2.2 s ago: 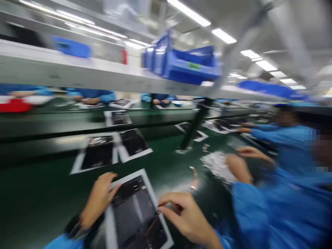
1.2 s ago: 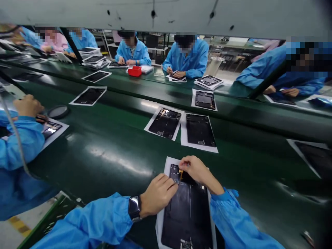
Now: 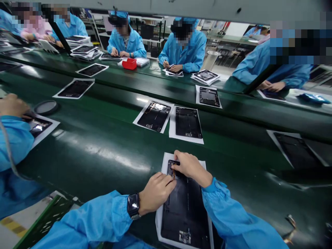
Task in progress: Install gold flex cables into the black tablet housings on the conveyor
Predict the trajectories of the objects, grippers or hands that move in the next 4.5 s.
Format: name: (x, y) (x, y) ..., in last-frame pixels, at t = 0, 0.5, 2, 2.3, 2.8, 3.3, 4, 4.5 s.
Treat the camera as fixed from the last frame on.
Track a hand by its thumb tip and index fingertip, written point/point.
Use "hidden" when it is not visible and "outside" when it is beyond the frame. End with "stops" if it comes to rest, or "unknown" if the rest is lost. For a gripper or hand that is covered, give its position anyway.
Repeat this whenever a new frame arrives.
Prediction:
left hand: (173, 184)/(176, 183) (173, 184)/(175, 182) (173, 191)/(175, 187) (178, 198)/(176, 186) (170, 193)/(173, 186) (165, 189)/(177, 181) (161, 183)/(175, 181) (162, 184)/(174, 180)
right hand: (174, 166)/(177, 161) (175, 166)/(176, 162) (174, 164)/(179, 162) (175, 164)/(179, 162) (192, 175)/(190, 177) (178, 196)/(175, 194) (171, 195)/(167, 193) (173, 197)/(167, 193)

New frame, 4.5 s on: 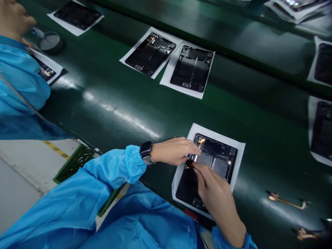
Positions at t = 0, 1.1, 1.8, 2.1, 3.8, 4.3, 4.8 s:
black tablet housing on white sheet: (206, 174) (206, 174) (205, 180) (206, 176) (216, 67) stops
black tablet housing on white sheet: (191, 68) (191, 68) (191, 68) (191, 68) hidden hidden (211, 179)
gold flex cable: (196, 154) (195, 154) (204, 54) stops
left hand: (187, 157)/(202, 157) (186, 169)/(204, 139) (208, 149)/(209, 132) (211, 136)/(208, 134) unknown
right hand: (199, 172)/(192, 167) (202, 174)/(194, 167) (228, 171)/(219, 166) (278, 201)/(266, 199) unknown

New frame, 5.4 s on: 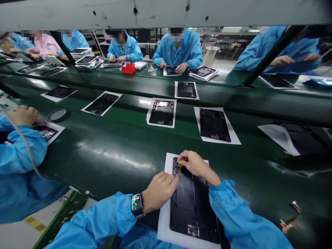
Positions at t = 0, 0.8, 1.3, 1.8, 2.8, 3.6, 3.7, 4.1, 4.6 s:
gold flex cable: (179, 169) (180, 170) (180, 170) (180, 170) (181, 169) (174, 172) (173, 172) stops
left hand: (174, 182)/(179, 178) (178, 184)/(182, 178) (180, 186)/(183, 182) (179, 188)/(181, 185) (178, 193)/(180, 185) (173, 192)/(179, 170) (173, 198)/(179, 169) stops
right hand: (181, 161)/(179, 164) (179, 164)/(181, 157) (179, 162)/(182, 158) (179, 163)/(183, 158) (198, 169)/(196, 171) (179, 191)/(176, 190) (178, 191)/(175, 189) (181, 192)/(176, 187) (177, 191)/(172, 187)

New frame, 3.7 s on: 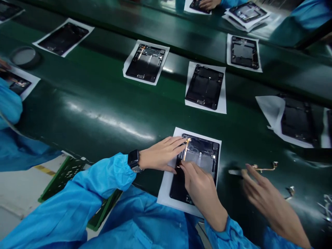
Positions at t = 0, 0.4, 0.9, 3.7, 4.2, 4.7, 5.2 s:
black tablet housing on white sheet: (205, 86) (205, 86) (205, 86) (205, 86) (203, 95) (199, 108) (190, 152)
gold flex cable: (185, 151) (187, 152) (187, 152) (174, 66) stops
gold flex cable: (266, 169) (266, 169) (266, 169) (266, 169) (266, 169) (266, 169) (276, 170)
right hand: (184, 168)/(181, 166) (188, 170)/(183, 164) (184, 168)/(178, 164) (262, 167)/(253, 164) (256, 166)/(253, 164) (259, 171)/(251, 165) (289, 184)/(280, 176)

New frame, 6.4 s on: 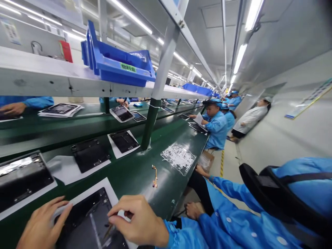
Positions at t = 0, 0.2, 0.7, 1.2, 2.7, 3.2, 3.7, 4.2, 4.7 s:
black tablet housing on white sheet: (92, 227) (98, 246) stops
gold flex cable: (109, 231) (101, 221) (78, 231) (78, 229) (77, 236) (77, 235) (76, 232) (76, 234) (79, 229)
left hand: (70, 207)/(72, 205) (93, 235)/(94, 217) outside outside outside outside outside outside outside
right hand: (110, 221)/(105, 220) (98, 209)/(93, 212) (71, 219)/(67, 224) (66, 222)/(66, 217) (67, 223)/(73, 209) (67, 222)/(73, 209) (80, 202)/(72, 210) (82, 241)/(77, 245) outside

